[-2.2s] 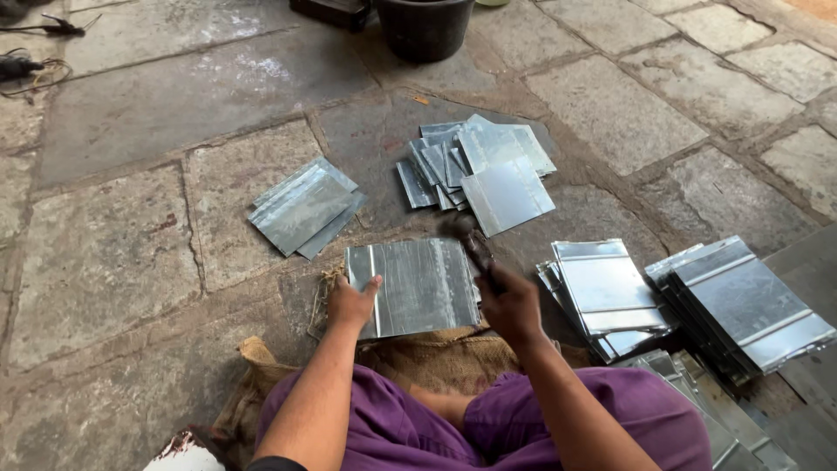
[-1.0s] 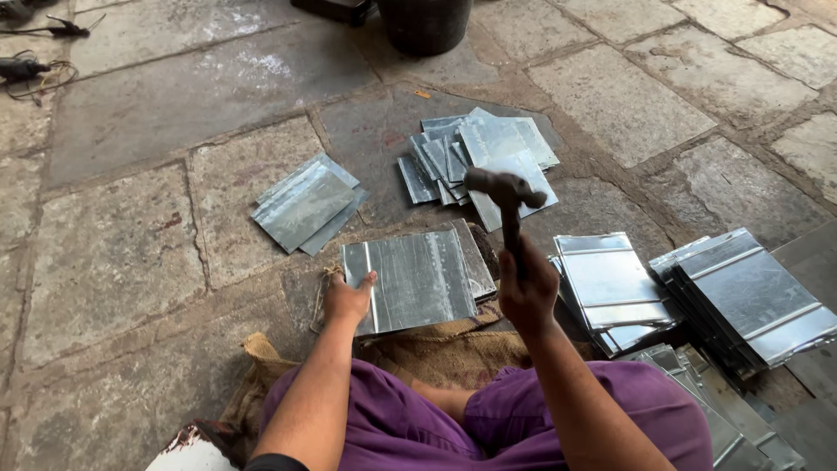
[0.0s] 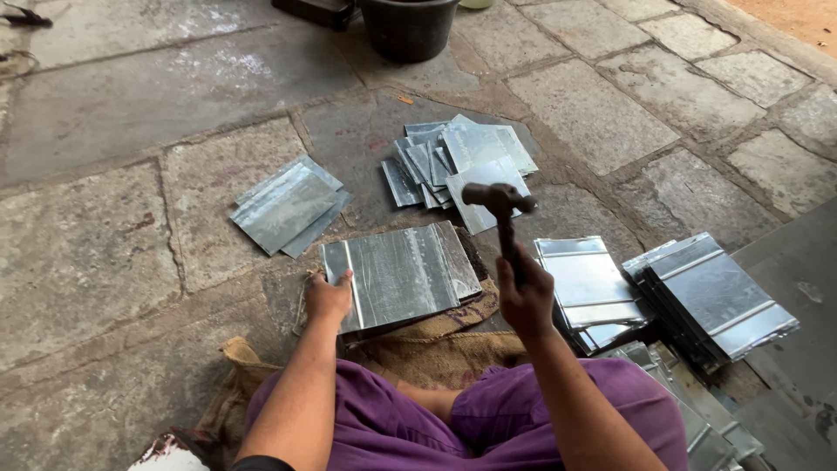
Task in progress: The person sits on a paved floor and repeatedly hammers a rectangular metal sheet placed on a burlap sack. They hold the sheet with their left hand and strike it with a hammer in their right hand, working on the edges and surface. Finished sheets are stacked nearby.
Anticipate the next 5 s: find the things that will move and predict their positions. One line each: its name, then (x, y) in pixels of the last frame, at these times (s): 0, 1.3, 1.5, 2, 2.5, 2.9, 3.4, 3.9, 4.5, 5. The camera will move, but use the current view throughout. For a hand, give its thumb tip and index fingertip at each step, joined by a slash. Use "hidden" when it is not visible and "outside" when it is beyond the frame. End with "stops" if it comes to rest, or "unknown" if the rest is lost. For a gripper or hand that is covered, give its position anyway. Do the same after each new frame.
ball-peen hammer: (505, 229) (497, 263) (508, 258) (509, 255) (509, 257) (487, 263) (573, 245) (456, 301) (462, 296) (677, 313)
rectangular ridged metal sheet: (391, 277) (402, 273) (399, 269) (436, 268) (414, 281) (420, 282) (364, 277) stops
left hand: (349, 271)/(322, 279) (368, 294)/(356, 300) (360, 280)/(352, 288) (443, 234)/(426, 233) (424, 278)/(402, 243) (367, 280)/(341, 290) (329, 270)/(297, 274) (333, 266)/(298, 270) stops
right hand: (498, 265)/(497, 253) (498, 285)/(499, 290) (503, 281)/(502, 288) (503, 280)/(501, 286) (502, 280)/(500, 291) (488, 286)/(490, 286) (562, 278)/(561, 262) (476, 307)/(476, 305) (476, 315)/(472, 308) (610, 313)/(590, 282)

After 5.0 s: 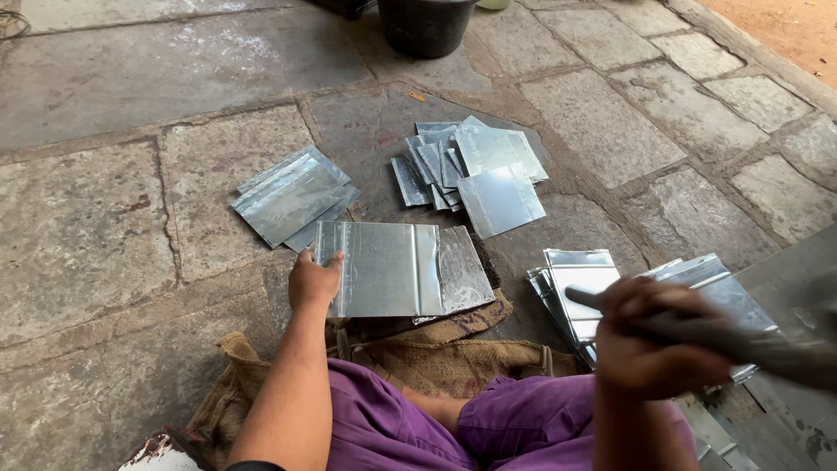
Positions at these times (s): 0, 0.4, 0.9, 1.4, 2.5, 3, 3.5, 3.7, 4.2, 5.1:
ball-peen hammer: (713, 336) (519, 245) (474, 297) (683, 342) (546, 230) (491, 257) (546, 241) (521, 273) (481, 290) (511, 275)
rectangular ridged metal sheet: (377, 270) (378, 273) (382, 272) (382, 279) (383, 286) (383, 284) (376, 273) (376, 275) (380, 275) (407, 259)
left hand: (344, 253)/(308, 256) (342, 254)/(309, 258) (346, 256)/(308, 250) (346, 260)/(312, 253) (348, 266)/(317, 262) (348, 263)/(316, 260) (336, 260)/(309, 268) (334, 261)/(306, 271) (335, 262)/(309, 272) (359, 269)/(368, 255)
right hand: (642, 330)/(621, 297) (537, 282)/(527, 301) (495, 306)/(492, 325) (587, 317)/(573, 304) (534, 272)/(519, 273) (495, 283)/(491, 280) (540, 278)/(528, 278) (511, 295)/(505, 292) (487, 311)/(488, 308) (510, 290)/(506, 308)

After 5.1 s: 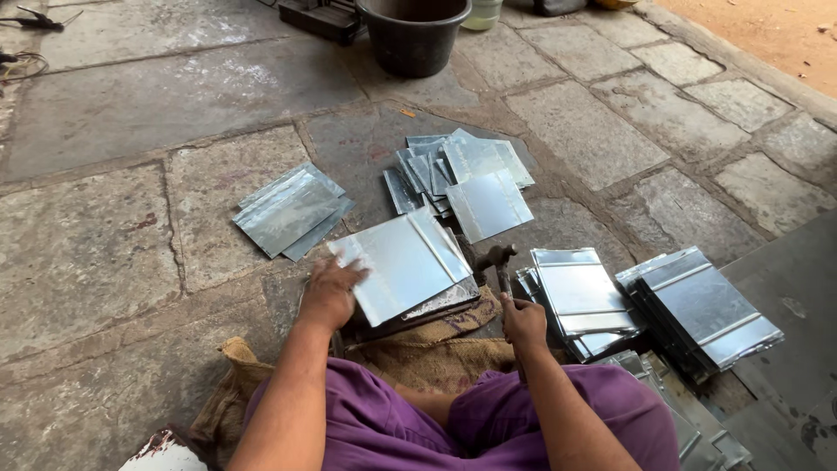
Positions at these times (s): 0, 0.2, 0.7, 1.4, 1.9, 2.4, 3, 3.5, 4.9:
ball-peen hammer: (504, 279) (509, 272) (543, 248) (467, 296) (464, 307) (462, 294) (473, 270) (478, 270) (467, 286)
rectangular ridged metal sheet: (400, 264) (399, 269) (368, 267) (367, 269) (366, 268) (368, 269) (374, 269) stops
left hand: (355, 275)/(363, 262) (341, 282)/(333, 284) (330, 268)/(293, 274) (331, 267)/(296, 272) (331, 267)/(294, 271) (335, 267)/(296, 269) stops
right hand: (502, 294)/(500, 312) (505, 292)/(502, 307) (534, 292)/(536, 272) (472, 322)/(471, 312) (473, 325)/(475, 317) (472, 312)/(473, 304) (479, 298)/(479, 289) (485, 304)/(484, 294) (475, 309)/(473, 304)

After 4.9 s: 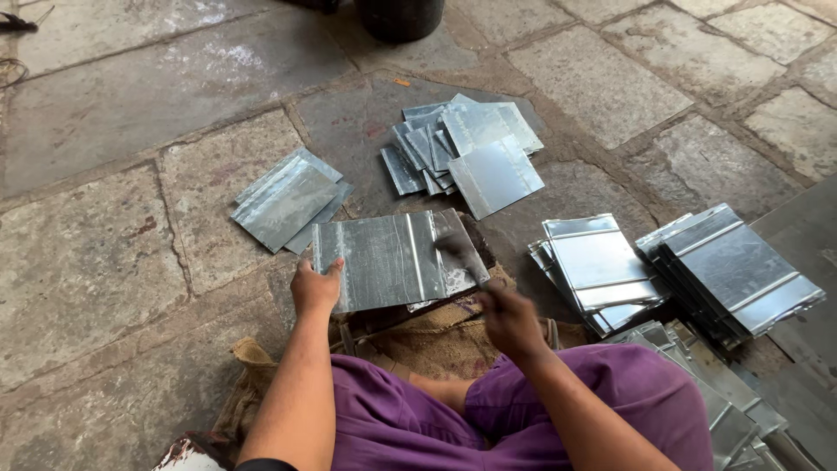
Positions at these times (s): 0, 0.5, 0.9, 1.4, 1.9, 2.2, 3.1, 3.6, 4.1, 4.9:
ball-peen hammer: (475, 267) (506, 261) (537, 251) (519, 245) (537, 229) (473, 254) (486, 264) (506, 258) (531, 242) (472, 246)
right hand: (485, 291)/(483, 285) (500, 290)/(495, 280) (518, 282)/(510, 264) (512, 284)/(505, 266) (522, 269)/(516, 258) (481, 279)/(482, 277) (492, 282)/(489, 281) (501, 286)/(496, 278) (515, 275)/(509, 270) (481, 275)/(480, 278)

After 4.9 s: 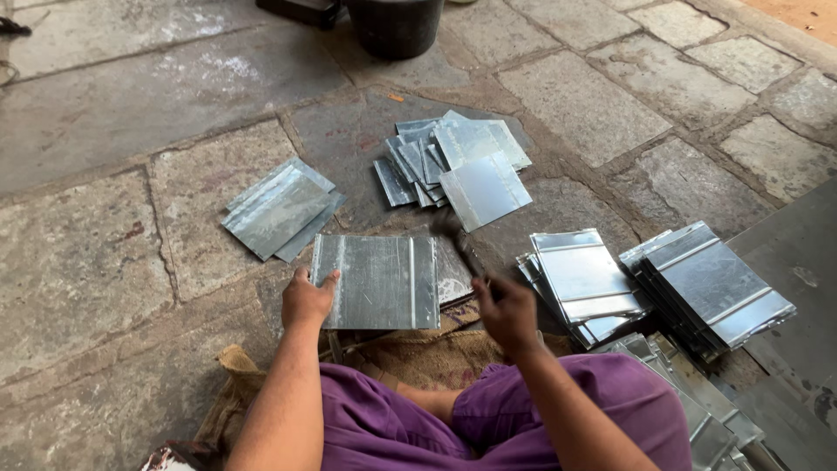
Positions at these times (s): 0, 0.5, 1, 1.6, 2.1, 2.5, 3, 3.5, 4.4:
ball-peen hammer: (467, 256) (464, 266) (463, 267) (468, 255) (464, 254) (460, 253) (458, 254) (463, 278) (465, 271)
right hand: (475, 285)/(474, 288) (476, 286)/(476, 286) (476, 285)/(474, 283) (477, 277)/(476, 278) (474, 275)/(472, 278) (468, 270)/(466, 270) (471, 278)/(467, 281) (475, 294)/(476, 292) (480, 300)/(480, 299)

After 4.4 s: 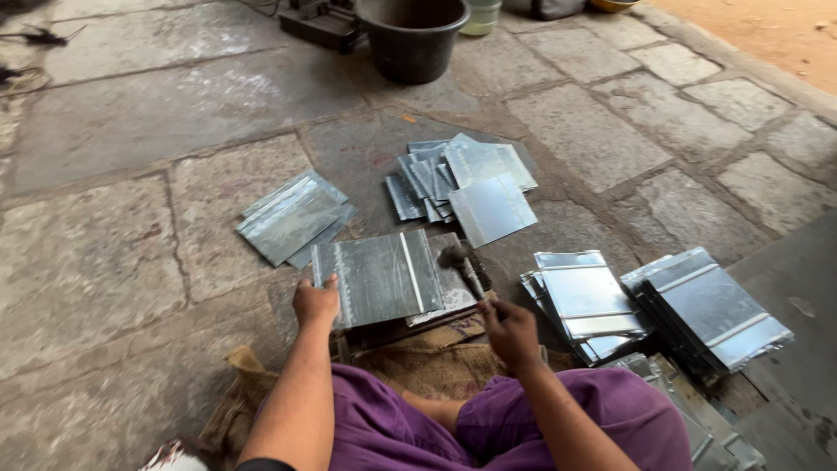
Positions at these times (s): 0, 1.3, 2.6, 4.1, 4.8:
ball-peen hammer: (469, 277) (686, 318) (579, 306) (479, 247) (545, 224)
right hand: (482, 305)/(482, 305) (586, 311)/(576, 298) (522, 315)/(507, 312) (495, 291)/(488, 297) (541, 280)/(526, 277)

